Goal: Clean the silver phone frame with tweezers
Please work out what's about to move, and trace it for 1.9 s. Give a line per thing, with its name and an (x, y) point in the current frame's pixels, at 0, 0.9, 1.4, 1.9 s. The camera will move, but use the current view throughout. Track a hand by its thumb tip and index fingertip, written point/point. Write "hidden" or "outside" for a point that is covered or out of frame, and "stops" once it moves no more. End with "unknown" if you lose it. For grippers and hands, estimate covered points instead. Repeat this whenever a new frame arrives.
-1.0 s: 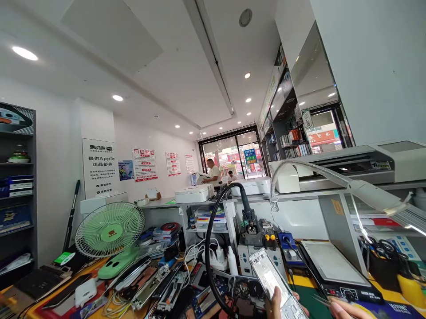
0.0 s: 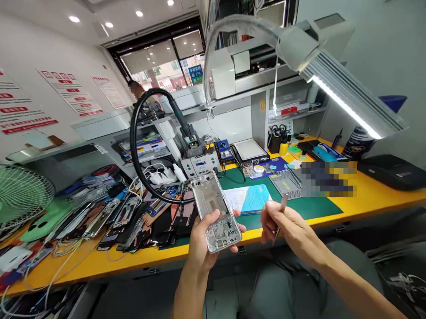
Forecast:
silver phone frame: (215, 212) (211, 173) (212, 179) (211, 181)
metal tweezers: (280, 217) (247, 174) (251, 179) (252, 180)
left hand: (220, 208)/(230, 206) (232, 173)/(229, 171) (231, 175)/(227, 172) (231, 178)/(227, 175)
right hand: (266, 200)/(264, 224) (239, 168)/(237, 169) (241, 170)/(240, 168) (242, 170)/(242, 169)

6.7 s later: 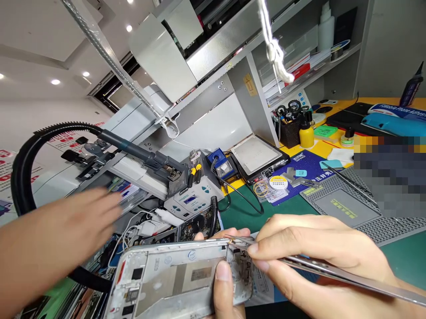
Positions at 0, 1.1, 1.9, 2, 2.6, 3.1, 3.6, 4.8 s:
silver phone frame: (181, 279) hidden outside outside (212, 284) (209, 285) (213, 279) (215, 279)
metal tweezers: (319, 268) (367, 308) hidden hidden hidden outside (402, 310) (387, 310)
right hand: (266, 270)/(252, 280) (283, 291)/(273, 293) unknown

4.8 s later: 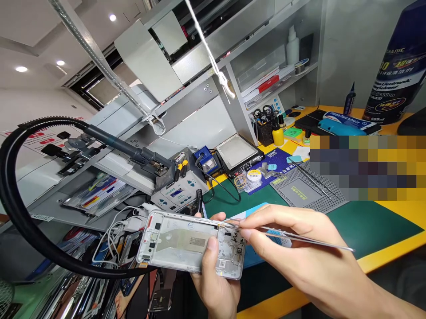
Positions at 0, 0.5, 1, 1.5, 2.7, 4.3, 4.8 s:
silver phone frame: (191, 245) (191, 243) (192, 244) (191, 248) (189, 264) hidden hidden
metal tweezers: (286, 235) (290, 256) (289, 240) (295, 241) (302, 248) (299, 250) (297, 245)
left hand: (209, 236)/(196, 218) (212, 235)/(196, 219) (212, 236)/(198, 219) (210, 238)/(197, 222) (217, 246)/(198, 229) unknown
right hand: (245, 235)/(238, 236) (250, 248)/(241, 241) (247, 234)/(240, 238) (249, 237)/(242, 240) (248, 241)/(241, 246) (244, 241)/(239, 242) (246, 237)/(243, 243)

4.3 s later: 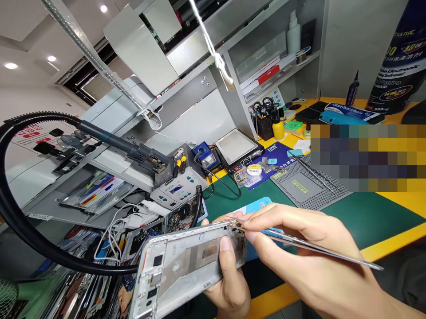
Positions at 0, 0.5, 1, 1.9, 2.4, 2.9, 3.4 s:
silver phone frame: hidden hidden (191, 267) (189, 261) (185, 242) (175, 205) (180, 214)
metal tweezers: (303, 244) (300, 239) (300, 234) (307, 228) (292, 198) (279, 205) (279, 205)
right hand: (246, 236)/(241, 237) (248, 232)/(245, 238) (246, 229)/(247, 238) (255, 222)/(260, 228) (295, 195)/(288, 188) (281, 178)/(280, 168) (273, 170)/(276, 163)

